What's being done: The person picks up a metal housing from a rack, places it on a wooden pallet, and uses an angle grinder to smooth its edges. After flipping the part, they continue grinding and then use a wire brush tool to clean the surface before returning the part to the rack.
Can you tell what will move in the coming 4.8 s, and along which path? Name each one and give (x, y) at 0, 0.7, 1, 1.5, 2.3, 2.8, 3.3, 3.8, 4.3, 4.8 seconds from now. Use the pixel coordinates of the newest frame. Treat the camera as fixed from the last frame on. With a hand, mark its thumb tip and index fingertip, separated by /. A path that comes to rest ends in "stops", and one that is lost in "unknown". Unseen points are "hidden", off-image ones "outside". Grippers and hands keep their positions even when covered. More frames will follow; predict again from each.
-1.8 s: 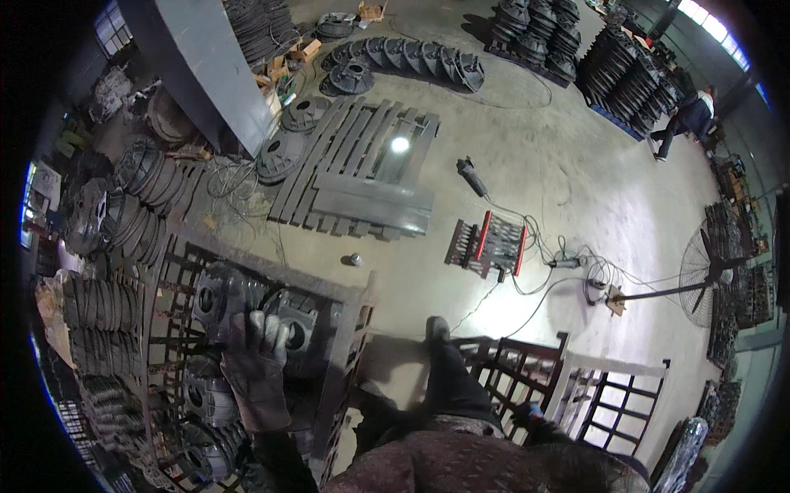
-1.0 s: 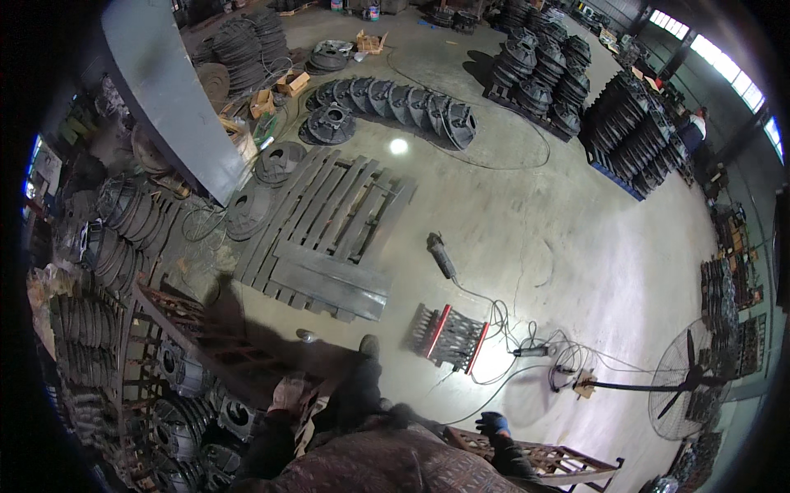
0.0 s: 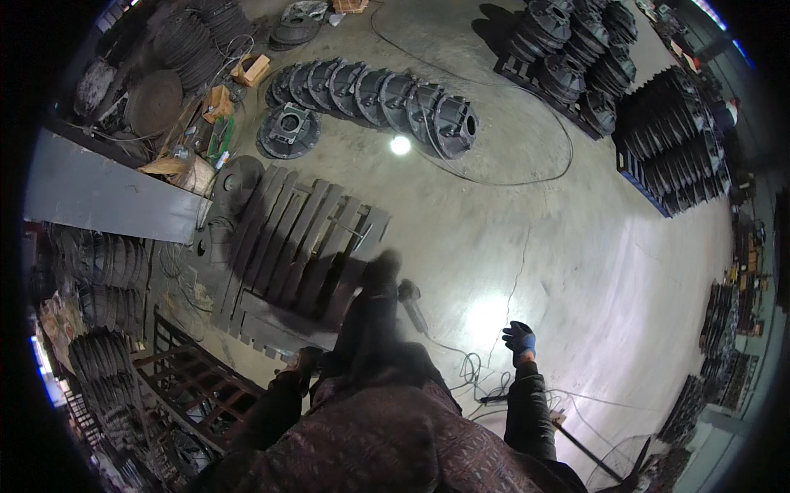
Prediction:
long-nozzle air blow gun with hose: hidden (412, 80) (412, 80) (418, 78) (492, 116) (586, 131) (516, 159) (510, 122) (529, 166) (522, 165)
left hand: (324, 358)/(323, 355) (334, 183)/(336, 183) (358, 251)/(365, 261) (403, 146)/(401, 153) (482, 124)/(484, 120) (461, 127)/(451, 134) (487, 165)/(481, 171) (483, 163)/(478, 166) (484, 123)/(481, 123) (474, 107)/(478, 110)
right hand: (513, 326)/(509, 323) (494, 197)/(490, 200) (436, 121)/(439, 124) (418, 82)/(423, 85) (492, 128)/(493, 116) (586, 140)/(581, 133) (521, 160)/(521, 164) (515, 127)/(513, 130) (532, 173)/(533, 178) (521, 169)/(520, 172)

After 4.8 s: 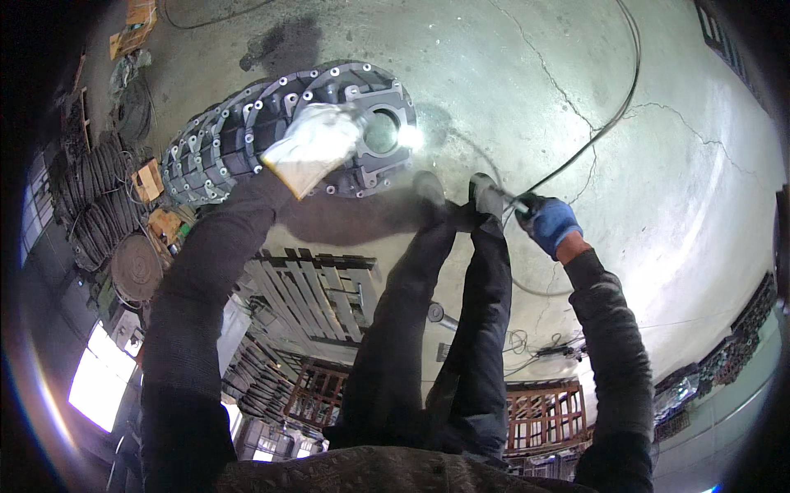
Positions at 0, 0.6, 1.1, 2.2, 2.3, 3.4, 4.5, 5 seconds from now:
long-nozzle air blow gun with hose: (516, 205) (491, 222) (538, 281) (637, 300) (634, 303) (525, 316) (446, 85) (438, 218)
gray bell-shaped metal housing: (358, 129) (366, 131) (371, 172) (374, 327) (375, 326) (322, 321) (316, 316) (316, 316)
left hand: (349, 132)/(364, 116) (355, 156)/(356, 149) (384, 192)/(380, 188) (378, 331)/(377, 330) (379, 332)/(378, 331) (324, 320)/(327, 316) (380, 348)/(390, 338) (346, 335)/(353, 322)
right hand: (514, 218)/(517, 208) (504, 232)/(504, 223) (545, 283)/(544, 277) (622, 291)/(621, 271) (616, 293)/(617, 273) (542, 331)/(527, 295) (456, 94)/(465, 91) (457, 211)/(465, 212)

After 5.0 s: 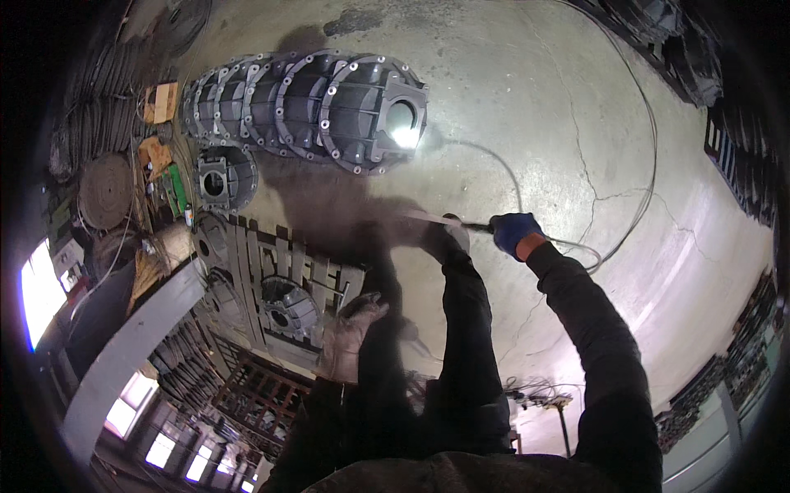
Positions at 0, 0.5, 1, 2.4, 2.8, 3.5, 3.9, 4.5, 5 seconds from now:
long-nozzle air blow gun with hose: (480, 228) (498, 177) (480, 224) (591, 277) (606, 293) (583, 310) (539, 237) (365, 78) (409, 50)
gray bell-shaped metal housing: (375, 113) (375, 113) (375, 113) (375, 280) (335, 336) (282, 313) (281, 319) (279, 309) (279, 309)
left hand: (373, 314)/(379, 304) (356, 211)/(354, 205) (366, 166)/(362, 161) (390, 305)/(384, 300) (333, 351)/(333, 336) (283, 313)/(286, 313) (283, 333)/(282, 327) (346, 335)/(349, 321) (342, 327)/(342, 314)
right hand: (497, 227)/(501, 230) (498, 190)/(499, 193) (493, 232)/(495, 236) (585, 297)/(587, 288) (599, 305)/(601, 306) (571, 316)/(580, 299) (537, 255)/(533, 241) (373, 85)/(381, 79) (423, 64)/(431, 65)

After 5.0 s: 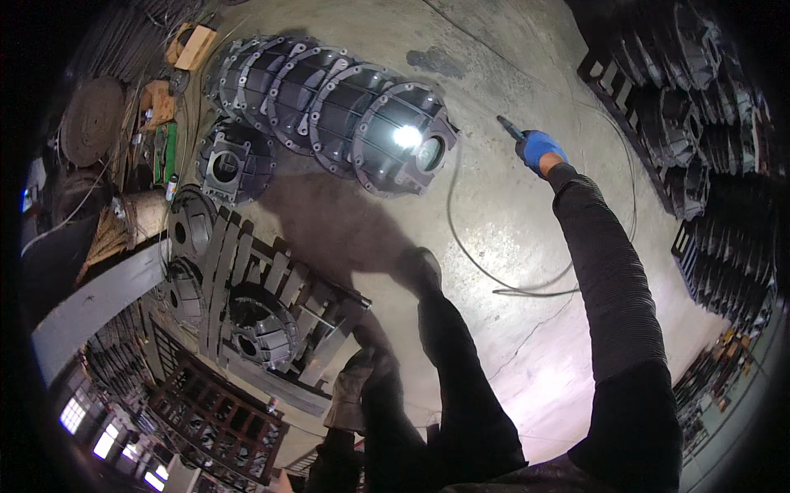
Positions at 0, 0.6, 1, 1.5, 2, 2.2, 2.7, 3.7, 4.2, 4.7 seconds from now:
long-nozzle air blow gun with hose: (511, 129) (488, 249) (484, 239) (491, 237) (511, 213) (500, 226) (478, 356) (577, 337) (588, 304) (549, 276)
gray bell-shaped metal housing: (402, 141) (402, 141) (402, 141) (402, 141) (402, 141) (402, 141) (404, 141) (336, 363) (234, 362) (249, 343)
left hand: (373, 371)/(371, 357) (379, 355)/(378, 345) (387, 360)/(391, 352) (393, 323)/(408, 320) (404, 275)/(401, 260) (414, 209)/(415, 199) (399, 184)/(400, 169) (339, 382)/(339, 373) (229, 352)/(234, 347) (245, 341)/(243, 331)
right hand: (520, 149)/(522, 151) (499, 253)/(499, 257) (494, 246)/(500, 247) (506, 251)/(505, 253) (517, 227)/(515, 229) (507, 242)/(507, 245) (474, 359)/(476, 362) (571, 344)/(573, 330) (580, 319)/(586, 287) (555, 298)/(539, 267)

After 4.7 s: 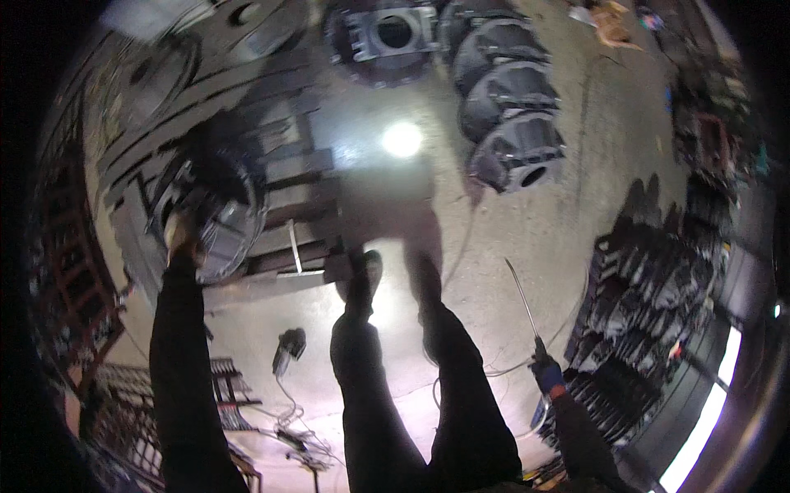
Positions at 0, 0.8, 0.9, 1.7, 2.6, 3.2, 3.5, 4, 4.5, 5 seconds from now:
long-nozzle air blow gun with hose: (541, 350) (551, 210) (572, 186) (519, 280) (541, 256) (534, 266) (503, 276) (524, 322) (585, 325) hidden
gray bell-shaped metal housing: (207, 214) (213, 198) stops
gray bell-shaped metal housing: (517, 153) (517, 153) (517, 153) (517, 153) (517, 153) (517, 153) (525, 150) (520, 159) (485, 211) (316, 236)
left hand: (193, 205)/(199, 190) (451, 322)/(457, 314) (455, 317)/(453, 300) (496, 293)/(496, 294) (523, 257)/(519, 257) (533, 189)/(526, 182) (503, 176)/(498, 171) (506, 196)/(504, 185) (483, 232)/(477, 223) (301, 226)/(308, 225)
right hand: (534, 366)/(538, 341) (556, 220)/(555, 222) (572, 195)/(571, 197) (525, 291)/(521, 294) (543, 269)/(537, 273) (531, 277)/(523, 281) (504, 288)/(498, 293) (527, 326)/(522, 334) (589, 336)/(585, 329) (589, 330)/(583, 323)

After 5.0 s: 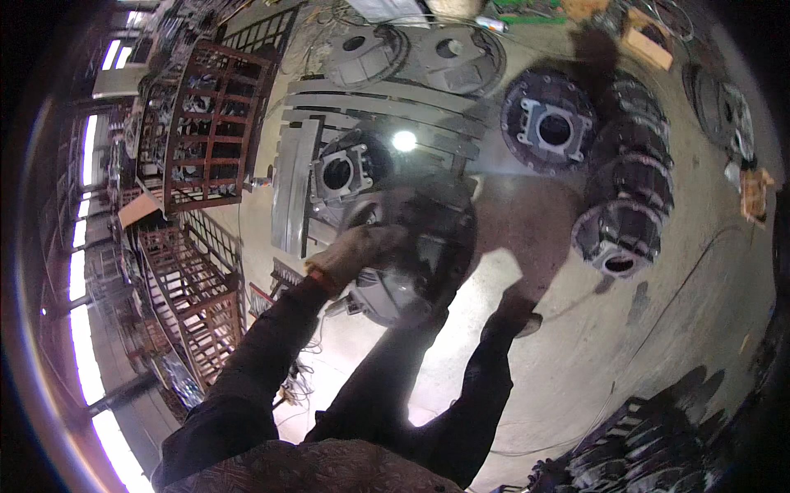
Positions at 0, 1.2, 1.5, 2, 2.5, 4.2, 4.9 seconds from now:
long-nozzle air blow gun with hose: hidden (643, 303) (593, 325) (554, 344) (555, 342) (573, 324) (454, 368)
gray bell-shaped metal housing: (405, 250) (348, 192) stops
left hand: (398, 241)/(406, 242) (356, 229)/(369, 222) (438, 283)/(442, 282) (463, 295)/(457, 295) (514, 308)/(508, 285) (650, 283)/(651, 278) (596, 238)/(599, 232)
right hand: (550, 454)/(553, 447) (631, 318)/(627, 325) (593, 340)/(591, 342) (558, 356)/(555, 358) (554, 357)/(550, 356) (556, 334)/(555, 333) (450, 374)/(446, 372)

